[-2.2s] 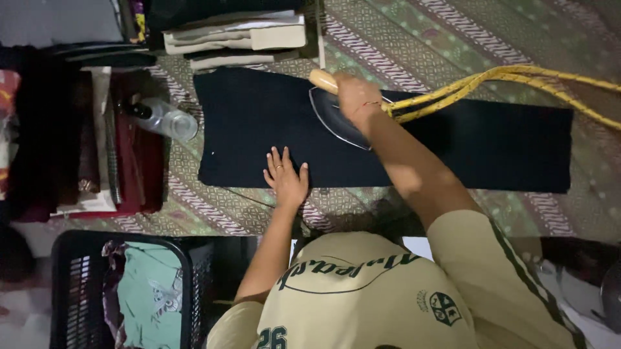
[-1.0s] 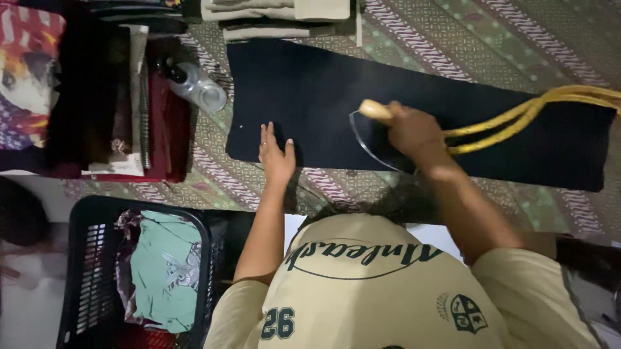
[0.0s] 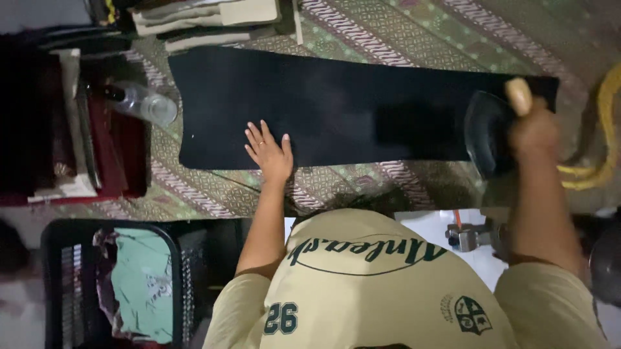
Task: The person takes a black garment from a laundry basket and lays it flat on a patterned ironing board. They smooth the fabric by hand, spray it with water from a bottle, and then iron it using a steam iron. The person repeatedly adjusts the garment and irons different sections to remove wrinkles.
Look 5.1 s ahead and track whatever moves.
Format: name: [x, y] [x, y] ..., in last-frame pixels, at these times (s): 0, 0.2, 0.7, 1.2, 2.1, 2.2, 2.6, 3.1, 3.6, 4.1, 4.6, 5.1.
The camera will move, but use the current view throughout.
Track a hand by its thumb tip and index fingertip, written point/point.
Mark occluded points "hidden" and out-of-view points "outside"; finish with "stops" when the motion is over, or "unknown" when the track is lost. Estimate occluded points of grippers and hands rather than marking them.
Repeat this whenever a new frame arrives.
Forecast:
steam iron with wooden handle and yellow hoses: [500, 132] [483, 136] [339, 138] [259, 129] [244, 138] [231, 140] [241, 156] [272, 158] [333, 136] [344, 136] [487, 132] [504, 117]
left hand: [285, 137]/[261, 123] [251, 147]/[228, 139] [200, 156]/[171, 161] [206, 158]/[198, 151] [188, 156]/[188, 151] [181, 156]/[181, 149] [180, 153]/[180, 148] [195, 153]/[189, 152] [187, 148]/[182, 146] [255, 140]/[245, 126] [317, 146]/[305, 125] [322, 146]/[303, 126]
right hand: [521, 123]/[528, 113] [499, 129]/[507, 117] [341, 128]/[343, 115] [258, 120]/[259, 109] [247, 124]/[246, 116] [227, 127]/[227, 119] [239, 150]/[236, 146] [275, 150]/[273, 144] [343, 124]/[343, 115] [351, 118]/[353, 117] [503, 121]/[512, 114] [526, 103]/[531, 94]

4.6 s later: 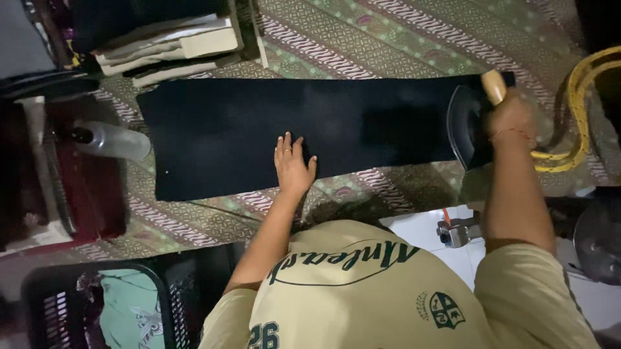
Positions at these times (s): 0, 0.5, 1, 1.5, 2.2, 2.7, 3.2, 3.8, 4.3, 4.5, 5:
steam iron with wooden handle and yellow hoses: [481, 122] [496, 105] [389, 155] [317, 150] [365, 143] [500, 122] [496, 104] [372, 108] [306, 105] [333, 118] [297, 111]
left hand: [313, 158]/[299, 139] [318, 157]/[297, 140] [257, 161]/[237, 151] [226, 166]/[203, 155] [269, 149]/[251, 130] [347, 145]/[332, 126] [361, 145]/[344, 126] [340, 163]/[323, 144] [322, 171]/[302, 156] [317, 167]/[296, 150] [289, 172]/[269, 158]
right hand: [496, 109]/[504, 101] [516, 88]/[520, 79] [394, 154]/[398, 152] [317, 151]/[317, 145] [360, 136]/[365, 134] [517, 109]/[520, 97] [513, 87]/[506, 75] [373, 100]/[363, 96] [301, 85]/[288, 81] [333, 105]/[327, 104] [296, 93]/[291, 90]

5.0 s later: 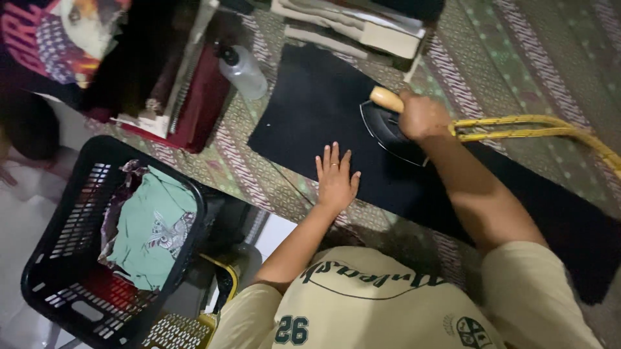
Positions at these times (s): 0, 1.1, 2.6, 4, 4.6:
steam iron with wooden handle and yellow hoses: [398, 126] [319, 85] [483, 187] [451, 122] [550, 210]
left hand: [358, 175]/[349, 152] [313, 170]/[302, 142] [351, 168]/[336, 136] [367, 102]/[376, 92] [397, 176]/[385, 150]
right hand: [409, 110]/[404, 104] [325, 73]/[322, 69] [495, 171]/[495, 160] [462, 105]/[460, 101] [572, 200]/[576, 189]

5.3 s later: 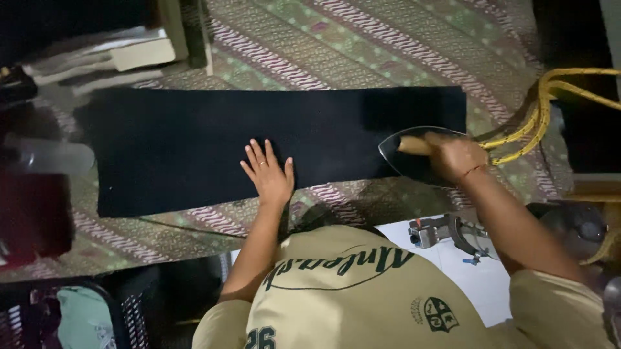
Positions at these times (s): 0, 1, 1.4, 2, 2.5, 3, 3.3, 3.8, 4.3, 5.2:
steam iron with wooden handle and yellow hoses: [427, 154] [507, 81] [507, 81] [507, 81] [507, 81] [500, 101] [512, 116] [385, 154] [442, 154] [415, 150]
left hand: [290, 160]/[265, 143] [317, 177]/[317, 174] [315, 175]/[315, 173] [330, 172]/[322, 151] [337, 169]/[326, 143] [306, 172]/[290, 150] [283, 174]/[265, 156] [273, 174]/[263, 157] [269, 176]/[252, 154] [238, 170]/[216, 150]
right hand: [437, 148]/[431, 140] [454, 151]/[464, 150] [462, 141]/[471, 141] [467, 148]/[478, 137] [447, 158]/[460, 147] [514, 82]/[526, 65] [528, 91]/[539, 80] [380, 151]/[384, 141] [438, 156]/[441, 146] [408, 147]/[407, 138]

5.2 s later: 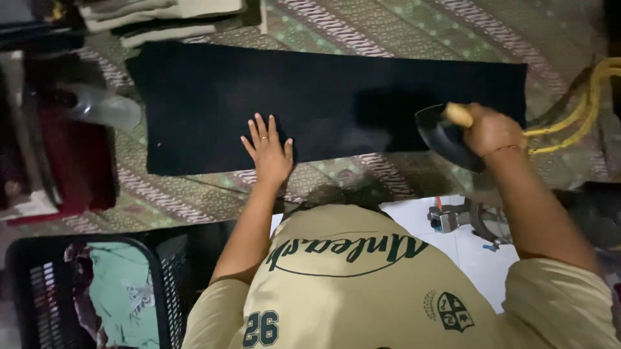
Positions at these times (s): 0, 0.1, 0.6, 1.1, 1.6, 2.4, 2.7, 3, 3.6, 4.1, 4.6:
steam iron with wooden handle and yellow hoses: [458, 134] [479, 133] [566, 114] [557, 110] stops
black trousers: [330, 107] [330, 107] [330, 107] [330, 107] [337, 115] [267, 143] [267, 143] [246, 139] [305, 123] [319, 121] [319, 117]
left hand: [289, 140]/[269, 118] [307, 136]/[287, 114] [371, 132]/[351, 105] [389, 150]/[380, 117] [396, 152]/[385, 122] [244, 132]/[223, 108] [160, 128]/[139, 102] [113, 122]/[94, 94] [271, 149]/[264, 128] [314, 152]/[309, 130] [358, 148]/[351, 129]
right hand: [472, 125]/[471, 116] [499, 123]/[506, 115] [617, 87]/outside [513, 142]/[527, 140] [509, 126]/[517, 120] [313, 169]/[310, 151] [314, 165]/[309, 147] [325, 161]/[325, 143] [306, 174]/[307, 162] [471, 127]/[488, 110] [590, 104]/[601, 85]

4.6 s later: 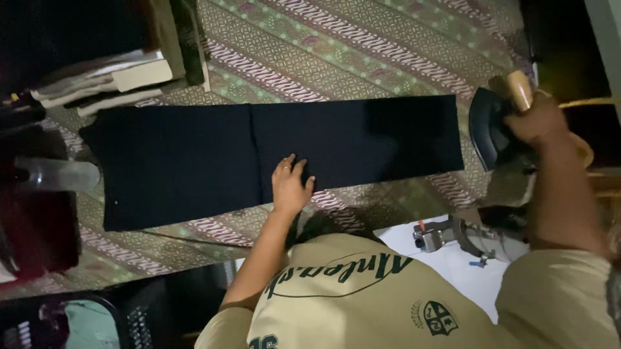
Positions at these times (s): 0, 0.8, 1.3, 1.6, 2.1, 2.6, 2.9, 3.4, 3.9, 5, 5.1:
steam iron with wooden handle and yellow hoses: [507, 124] [410, 137] [424, 140] [402, 145] [346, 110] [366, 158] [357, 161] [305, 107] [312, 171] [387, 144] [359, 146]
left hand: [311, 179]/[303, 161] [361, 194]/[360, 185] [356, 193]/[357, 188] [288, 185]/[287, 179] [255, 195]/[240, 185] [210, 186]/[206, 179] [200, 185]/[205, 180] [200, 193]/[202, 180] [191, 190]/[192, 179] [232, 146]/[215, 140] [217, 148]/[210, 142]
right hand: [520, 119]/[527, 101] [426, 124]/[425, 120] [439, 136]/[437, 127] [401, 137]/[405, 138] [333, 100]/[320, 90] [343, 163]/[337, 156] [327, 171]/[326, 169] [266, 102]/[259, 92] [265, 192]/[273, 191] [371, 148]/[373, 138] [333, 147]/[333, 141]

